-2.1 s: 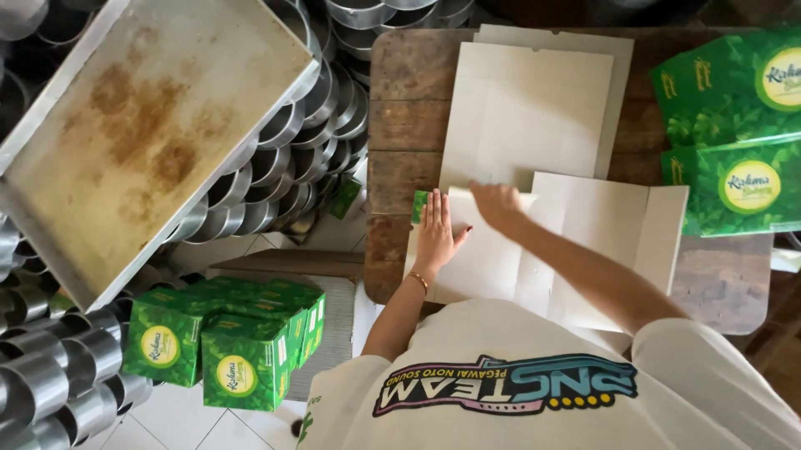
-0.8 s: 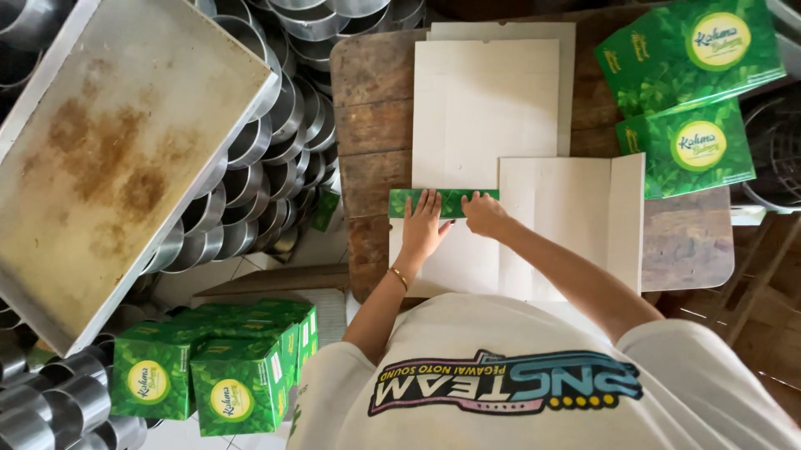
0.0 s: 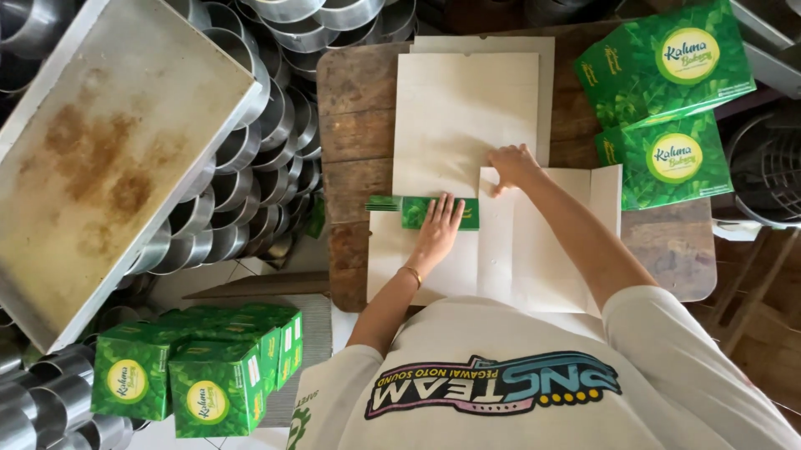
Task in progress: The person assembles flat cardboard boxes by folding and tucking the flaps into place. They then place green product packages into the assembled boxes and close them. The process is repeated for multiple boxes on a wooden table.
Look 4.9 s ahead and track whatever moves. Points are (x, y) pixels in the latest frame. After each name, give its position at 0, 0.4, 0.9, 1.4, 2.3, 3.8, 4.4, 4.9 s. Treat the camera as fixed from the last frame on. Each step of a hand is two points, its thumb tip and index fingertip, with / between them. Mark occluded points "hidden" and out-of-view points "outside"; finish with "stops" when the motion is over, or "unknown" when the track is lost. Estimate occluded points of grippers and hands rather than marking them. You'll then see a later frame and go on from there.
stack of flat cardboard box blanks: (496, 247) (489, 247) (487, 245) (488, 242) (445, 237) (436, 239) stops
left hand: (453, 223)/(462, 201) (458, 233)/(457, 198) (454, 231)/(452, 197) (453, 223)/(457, 192) (456, 234)/(455, 221) (486, 234)/(474, 194) (491, 236)/(473, 192) (496, 234)/(487, 190)
right hand: (497, 200)/(492, 168) (498, 220)/(479, 200) (482, 221)/(478, 199) (489, 225)/(478, 196) (491, 196)/(488, 147) (493, 220)/(479, 202) (496, 237)/(508, 189) (534, 169)/(527, 152)

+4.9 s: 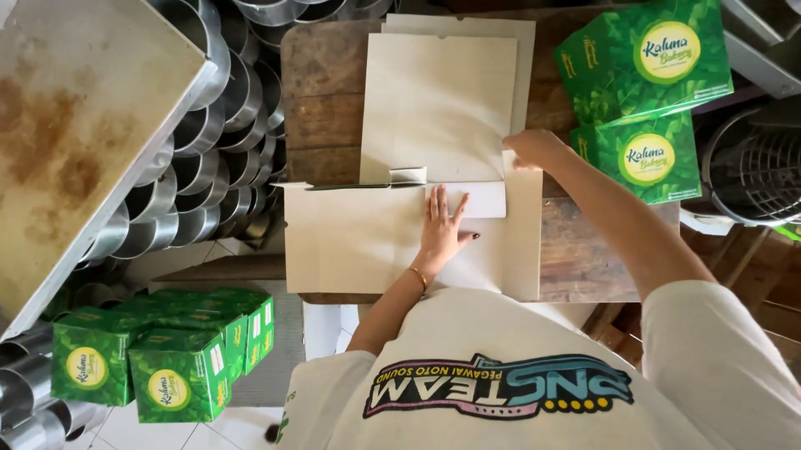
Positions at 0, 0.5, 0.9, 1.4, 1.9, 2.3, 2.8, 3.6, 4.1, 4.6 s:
stack of flat cardboard box blanks: (413, 235) (408, 237) (410, 236) (428, 234) (456, 227) (456, 223) (451, 220) (444, 220) stops
left hand: (475, 234)/(467, 190) (474, 238)/(465, 193) (459, 229)/(457, 198) (311, 255)/(296, 250) (340, 241)/(340, 244) (345, 238)/(351, 236) (342, 230)/(349, 231) (322, 256)/(323, 242) (329, 235)/(325, 236) (342, 237)/(298, 207)
right hand: (517, 167)/(510, 149) (522, 212)/(514, 201) (524, 210)/(513, 197) (543, 226)/(578, 204) (578, 227)/(612, 207) (364, 262)/(356, 233) (351, 278)/(345, 236) (361, 249)/(355, 239) (347, 243)/(360, 217) (350, 241)/(369, 194)

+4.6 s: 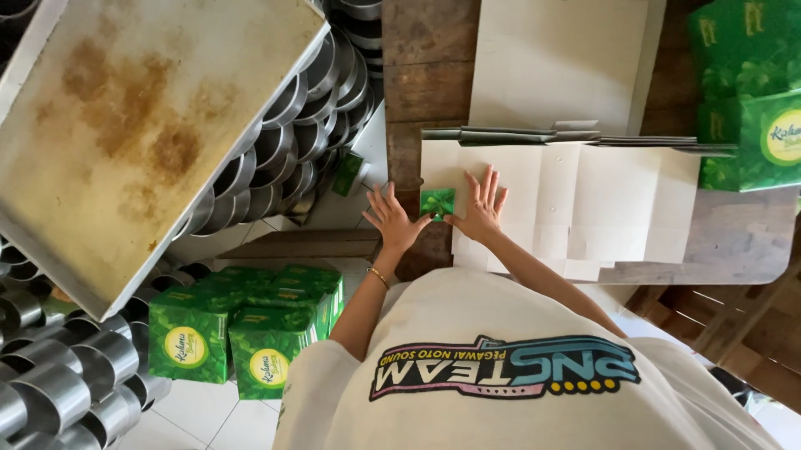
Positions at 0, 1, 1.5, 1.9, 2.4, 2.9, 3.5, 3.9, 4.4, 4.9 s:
left hand: (434, 217)/(390, 183) (437, 216)/(389, 185) (441, 223)/(437, 214) (442, 215)/(439, 203) (477, 249)/(483, 239) (491, 245)/(482, 207) (493, 253)/(480, 212) (492, 253)/(489, 214) (495, 253)/(491, 214) (533, 219)/(537, 190)
right hand: (445, 221)/(470, 171) (442, 223)/(471, 171) (469, 270)/(488, 222) (514, 243)/(503, 224) (505, 210)/(505, 200) (501, 208)/(504, 165) (503, 209)/(489, 187) (484, 186)/(498, 169) (489, 186)/(502, 168) (537, 255)/(562, 214)

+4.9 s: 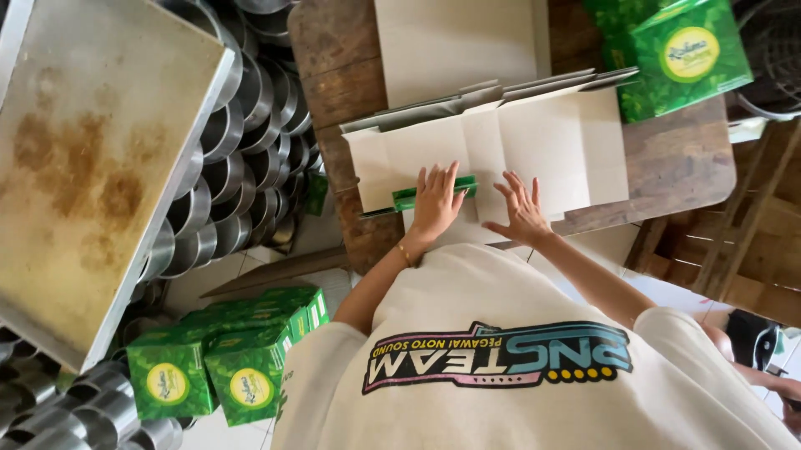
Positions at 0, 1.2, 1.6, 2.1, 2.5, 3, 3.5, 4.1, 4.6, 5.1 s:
stack of flat cardboard box blanks: (488, 160) (459, 170) (457, 172) (459, 170) (452, 167) (453, 169) (446, 173) stops
left hand: (462, 191)/(456, 163) (450, 205)/(429, 162) (451, 205)/(430, 159) (450, 200)/(434, 157) (444, 197)/(457, 172) (463, 178)/(456, 180) (449, 208)/(447, 188) (474, 205)/(453, 161) (477, 203)/(448, 164) (482, 206)/(455, 169)
right hand: (484, 226)/(497, 182) (456, 199)/(465, 158) (459, 207)/(464, 158) (457, 202)/(468, 145) (455, 206)/(470, 153) (499, 237)/(504, 198) (491, 223)/(491, 214) (491, 201)/(495, 168) (492, 195)/(492, 168) (484, 185)/(498, 167)

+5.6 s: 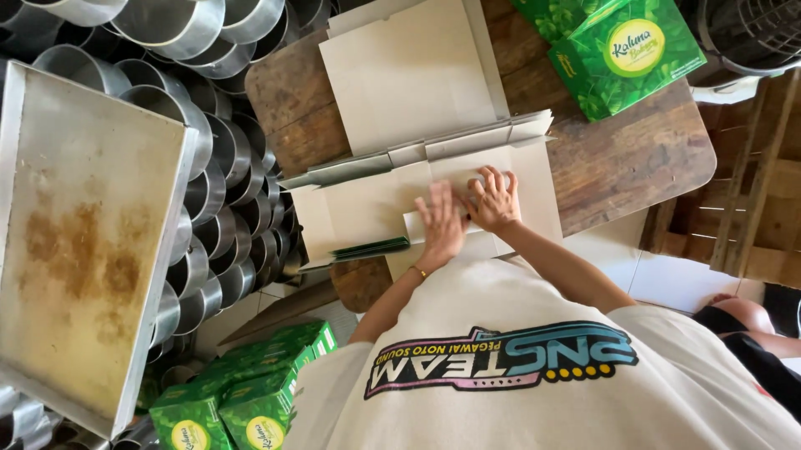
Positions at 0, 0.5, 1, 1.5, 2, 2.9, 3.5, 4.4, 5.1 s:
stack of flat cardboard box blanks: (421, 200) (420, 203) (422, 210) (424, 213) (425, 205) (416, 189) (392, 205) (389, 241) (377, 246)
left hand: (469, 220)/(454, 194) (483, 233)/(460, 186) (482, 227)/(458, 182) (481, 223)/(459, 177) (482, 222)/(458, 177) (475, 229)/(453, 183) (469, 229)/(459, 203) (475, 245)/(473, 226) (469, 244)/(465, 222)
right hand: (464, 199)/(471, 182) (473, 203)/(474, 188) (503, 243)/(508, 200) (543, 253)/(530, 219) (539, 222)/(520, 212) (484, 207)/(481, 177) (519, 179)/(549, 145) (519, 193)/(539, 159) (517, 159)/(507, 161)

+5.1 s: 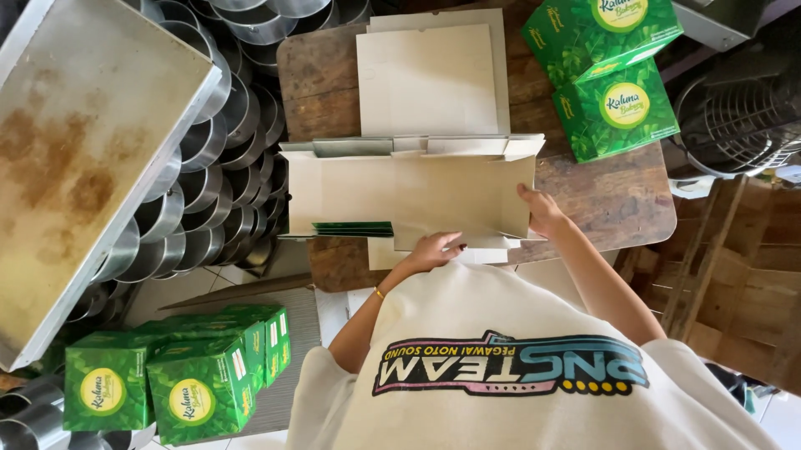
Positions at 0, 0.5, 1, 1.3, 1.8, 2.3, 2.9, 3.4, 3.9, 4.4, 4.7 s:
single cardboard box blank: (411, 194) (415, 198) (409, 161) (435, 107) (437, 147) (446, 146) (453, 148) (462, 147) (466, 144) stops
left hand: (461, 251)/(460, 232) (431, 220)/(431, 215) (357, 217)/(333, 204) (377, 211)/(381, 188) (402, 215)/(407, 221) (408, 220)/(412, 217) (410, 225)/(418, 219) (418, 224)/(423, 229) (446, 236)/(443, 245) (443, 236)/(442, 245) (439, 232)/(441, 241)
right hand: (520, 183)/(508, 186) (513, 208)/(496, 197) (567, 173)/(558, 154) (533, 177)/(519, 167) (462, 260)/(472, 263) (457, 240)/(456, 234) (459, 239)/(460, 237) (463, 231)/(471, 238) (453, 245)/(463, 236) stops

